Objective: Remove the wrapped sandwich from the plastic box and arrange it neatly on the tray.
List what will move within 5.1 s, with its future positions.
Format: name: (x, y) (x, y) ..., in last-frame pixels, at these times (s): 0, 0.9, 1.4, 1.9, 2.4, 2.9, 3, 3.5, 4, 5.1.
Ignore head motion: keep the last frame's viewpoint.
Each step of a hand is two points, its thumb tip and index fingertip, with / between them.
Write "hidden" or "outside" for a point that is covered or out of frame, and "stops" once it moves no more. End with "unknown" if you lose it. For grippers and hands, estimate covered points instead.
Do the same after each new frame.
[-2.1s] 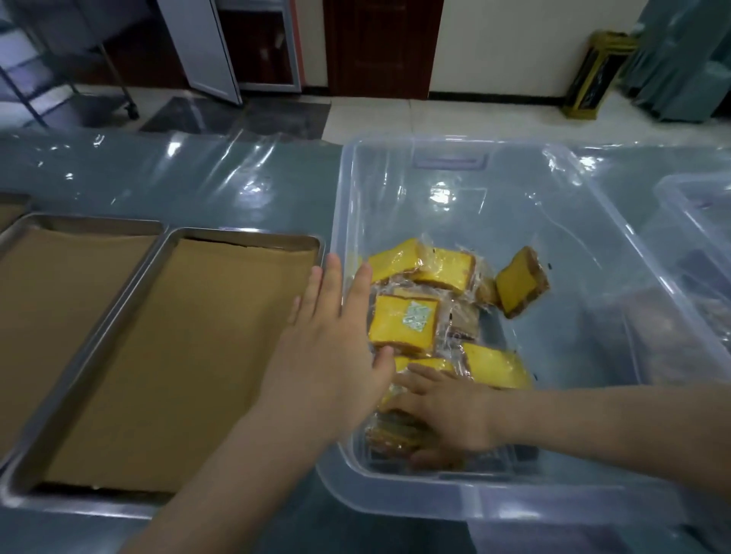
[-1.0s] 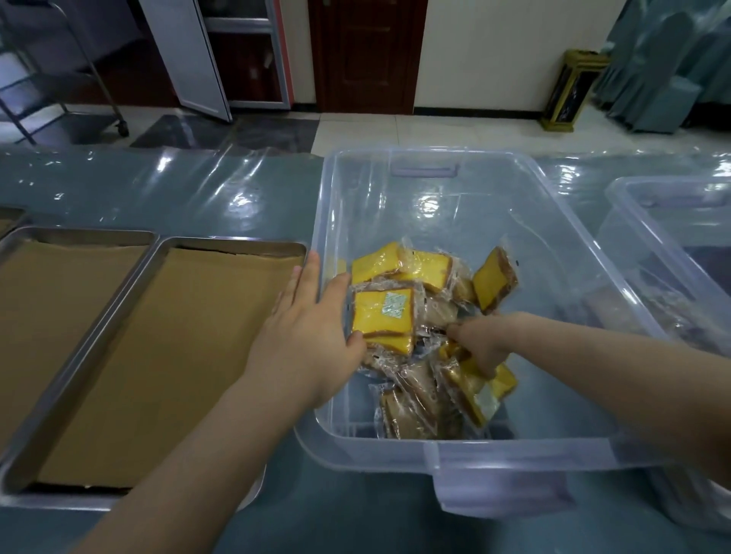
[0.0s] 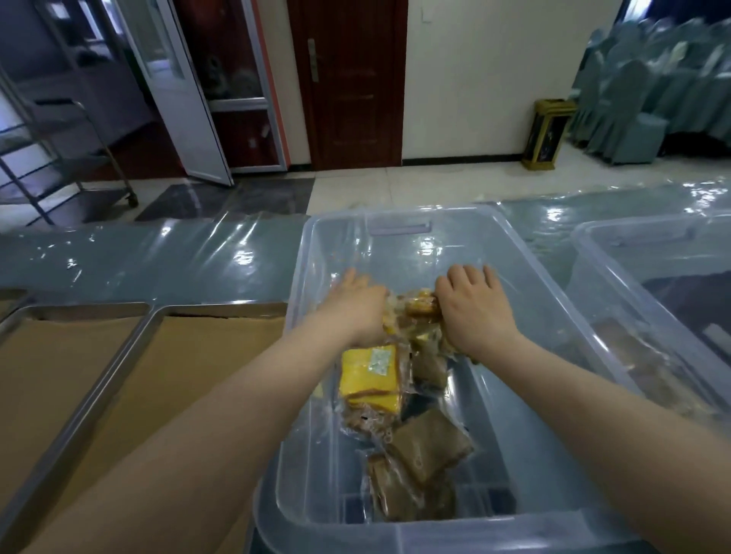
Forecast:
bunch of wrapped yellow sandwiches: (427, 313) (435, 320) (446, 266) (443, 276) (442, 295) (435, 278) (438, 264) (373, 143) (87, 333) (175, 493)
bunch of wrapped yellow sandwiches: (371, 366) (382, 362) (381, 275) (392, 309) (383, 311) (401, 301) (399, 286) (286, 193) outside (89, 486)
left hand: (392, 335)/(384, 290) (389, 389)/(376, 343) (374, 287)/(364, 262) (396, 332)/(396, 294) (392, 338)/(399, 288) (378, 310)/(386, 282) (380, 297)/(386, 267) (299, 211)/(267, 158) (46, 385)/outside (78, 478)/(79, 402)
right hand: (454, 308)/(446, 291) (461, 331)/(450, 310) (464, 291)/(474, 272) (462, 298)/(471, 270) (456, 314)/(464, 292) (452, 297)/(463, 282) (448, 285)/(461, 271) (363, 163)/(402, 130) (82, 355)/(131, 323) (137, 434)/(145, 403)

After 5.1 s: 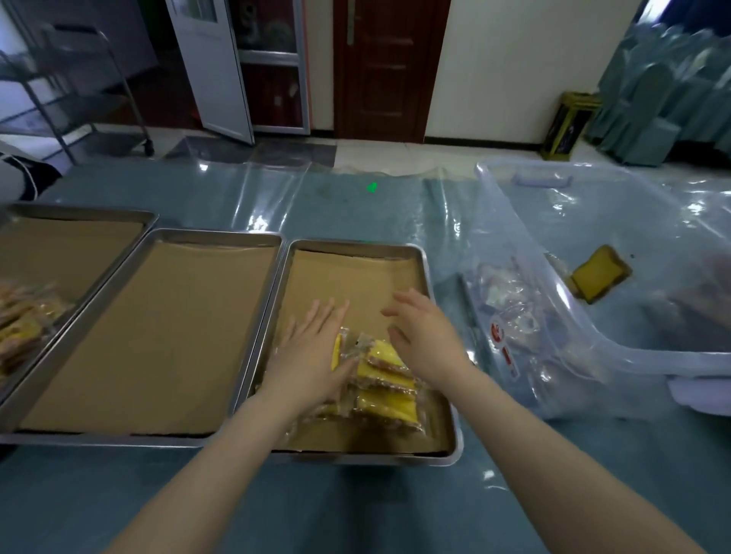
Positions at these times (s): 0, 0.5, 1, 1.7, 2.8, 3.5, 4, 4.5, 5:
single wrapped yellow sandwich: (600, 273) (600, 273) (607, 274) (590, 257) (379, 309) (366, 355) stops
left hand: (361, 350)/(346, 292) (473, 279)/(475, 222) (591, 275)/(566, 212) (566, 276)/(555, 220) (309, 332)/(284, 278) (328, 329)/(321, 275) (537, 272)/(554, 233) (577, 283)/(549, 228) (574, 283)/(552, 230)
right hand: (387, 324)/(382, 302) (594, 263)/(586, 256) (617, 266)/(601, 247) (615, 253)/(595, 236) (391, 331)/(387, 301) (423, 321)/(417, 281) (633, 275)/(616, 253) (602, 338)/(565, 325) (595, 384)/(565, 360)

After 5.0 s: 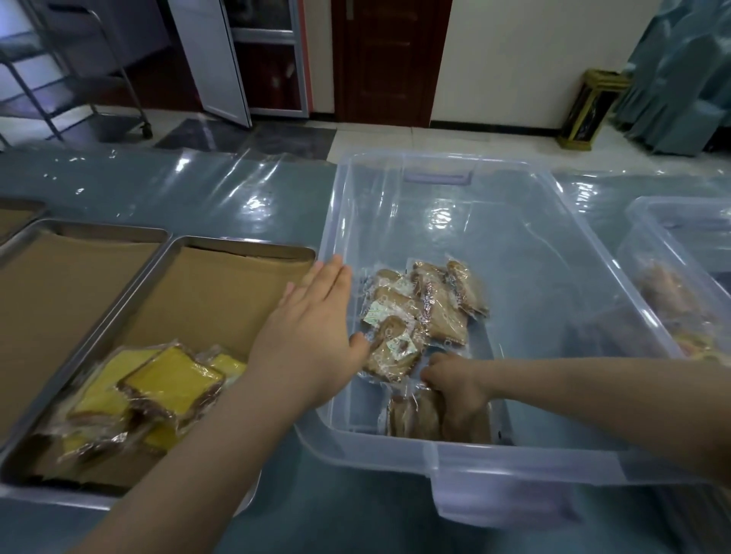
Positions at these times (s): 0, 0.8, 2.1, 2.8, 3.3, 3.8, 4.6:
wrapped brown sandwich: (393, 350) (402, 354) (416, 359) (225, 68) outside outside outside
wrapped brown sandwich: (388, 311) (396, 303) (401, 301) (245, 45) outside outside outside
wrapped brown sandwich: (457, 414) (471, 334) (459, 329) (394, 65) outside outside hidden
wrapped brown sandwich: (411, 416) (463, 331) (445, 324) (345, 165) outside outside hidden
wrapped brown sandwich: (439, 306) (439, 306) (436, 316) (372, 165) outside outside hidden
left hand: (363, 317)/(347, 247) (408, 353)/(414, 308) (394, 326)/(395, 295) (282, 121)/(240, 68) outside outside outside
right hand: (443, 432)/(428, 396) (470, 340)/(465, 311) (472, 310)/(456, 297) (418, 190)/(411, 126) outside (8, 400)/outside outside

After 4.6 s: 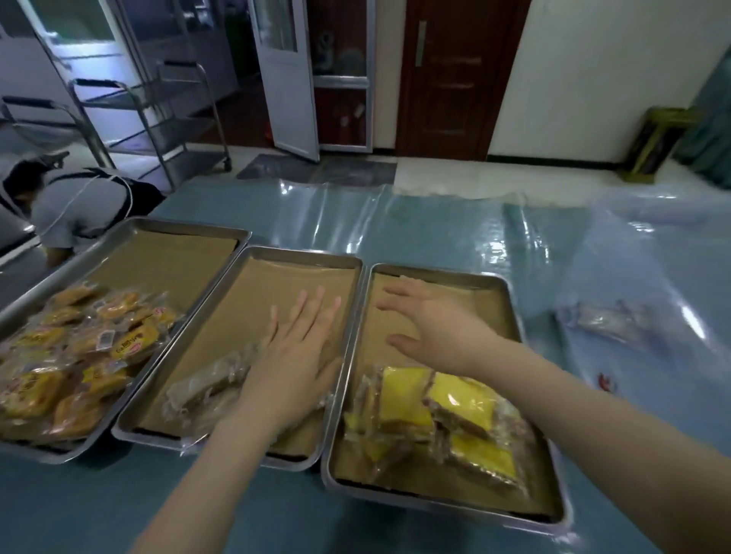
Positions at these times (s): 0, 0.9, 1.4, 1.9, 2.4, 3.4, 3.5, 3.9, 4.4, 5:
wrapped brown sandwich: (206, 386) hidden hidden hidden hidden hidden hidden hidden (232, 362) (192, 377)
wrapped brown sandwich: (725, 313) (725, 313) (682, 340) (675, 343) outside (274, 420) (248, 421) (258, 378) (269, 363) (252, 381)
wrapped brown sandwich: (633, 316) (633, 316) (633, 325) (615, 333) (700, 267) (127, 375) (118, 384) (155, 370) (283, 337) (283, 337)
wrapped brown sandwich: (652, 313) (652, 313) (652, 313) (649, 314) outside (268, 331) (254, 335) (284, 325) (296, 347) (294, 362)
left hand: (341, 351)/(332, 292) outside (621, 305)/(607, 297) (599, 319)/(585, 307) (727, 250)/(712, 242) (63, 368)/(63, 381) (64, 382)/(51, 389) (141, 368)/(135, 364) (219, 376)/(221, 350) (193, 392)/(203, 367)
right hand: (383, 335)/(370, 295) (718, 287)/(689, 276) (663, 339)/(648, 296) (655, 337)/(654, 300) outside (246, 377)/(303, 320) (232, 365)/(288, 334) (282, 341)/(304, 344) (294, 383)/(290, 357) (262, 411)/(275, 383)

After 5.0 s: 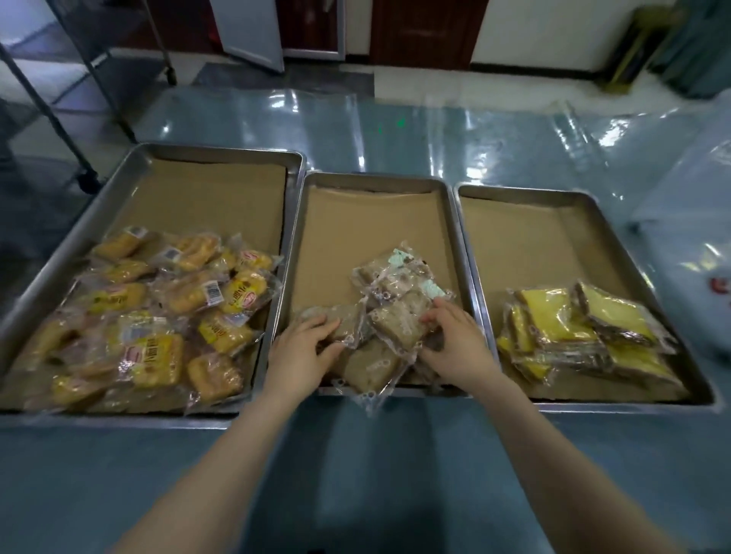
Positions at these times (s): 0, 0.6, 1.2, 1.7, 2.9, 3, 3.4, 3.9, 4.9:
wrapped brown sandwich: (331, 323) (320, 226) (360, 191) (346, 201) stops
wrapped brown sandwich: (404, 320) (428, 235) (399, 198) (414, 208) (412, 202) stops
wrapped brown sandwich: (386, 272) (386, 272) (386, 272) (386, 272) (360, 213) (355, 233) (338, 243) (341, 241) (344, 243)
wrapped brown sandwich: (413, 291) (413, 291) (413, 291) (413, 291) (437, 213) (420, 228) (406, 259) (415, 241) (420, 239)
wrapped brown sandwich: (325, 346) (325, 346) (325, 346) (325, 346) (325, 346) (325, 346) (325, 346) (325, 346) (341, 329)
wrapped brown sandwich: hidden (404, 337) (404, 337) (404, 337) (404, 337) (404, 337) (404, 337) (404, 337) (417, 313)
left hand: (342, 338)/(337, 312) (306, 227)/(318, 229) (365, 192)/(371, 175) (375, 224)/(375, 195) (333, 222)/(351, 202) (330, 237)/(350, 222) (362, 277)/(360, 235) (364, 276)/(362, 236) (359, 346)/(339, 307)
right hand: (418, 348)/(419, 319) (430, 229)/(433, 229) (404, 207)/(400, 193) (387, 215)/(391, 190) (433, 225)/(429, 194) (430, 241)/(421, 219) (386, 274)/(388, 237) (386, 249)/(401, 227) (428, 301)/(446, 285)

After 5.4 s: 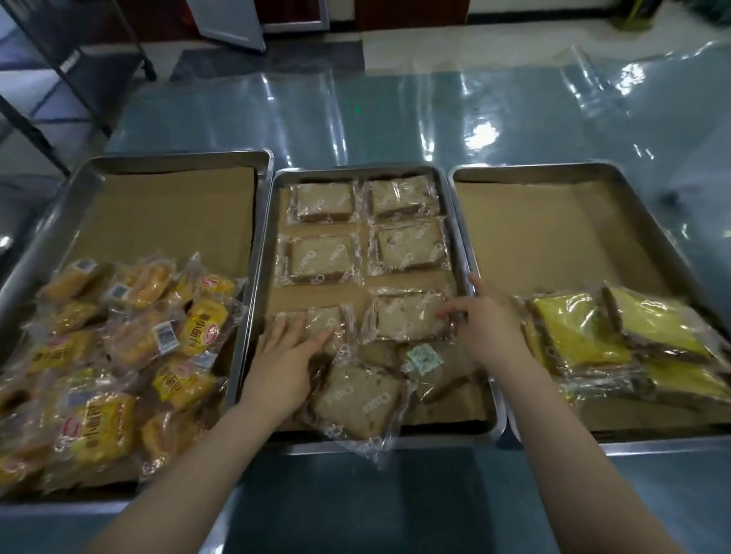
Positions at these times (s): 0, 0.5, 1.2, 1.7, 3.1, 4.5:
wrapped brown sandwich: (314, 329) (318, 325) (319, 314) stops
wrapped brown sandwich: (408, 315) (408, 301) stops
wrapped brown sandwich: (360, 400) (360, 400) (374, 405) (334, 391) (335, 395) (311, 446)
wrapped brown sandwich: (440, 366) (440, 366) (427, 394) (422, 385) (414, 387) (443, 438)
left hand: (303, 358)/(330, 314) (344, 361)/(335, 311) (369, 416)/(362, 363) (356, 400)/(334, 345) (360, 352)/(345, 300) (417, 470)/(400, 391)
right hand: (467, 322)/(433, 311) (420, 318)/(406, 286) (428, 397)/(427, 356) (427, 373)/(423, 339) (377, 333)/(387, 282) (508, 433)/(505, 381)

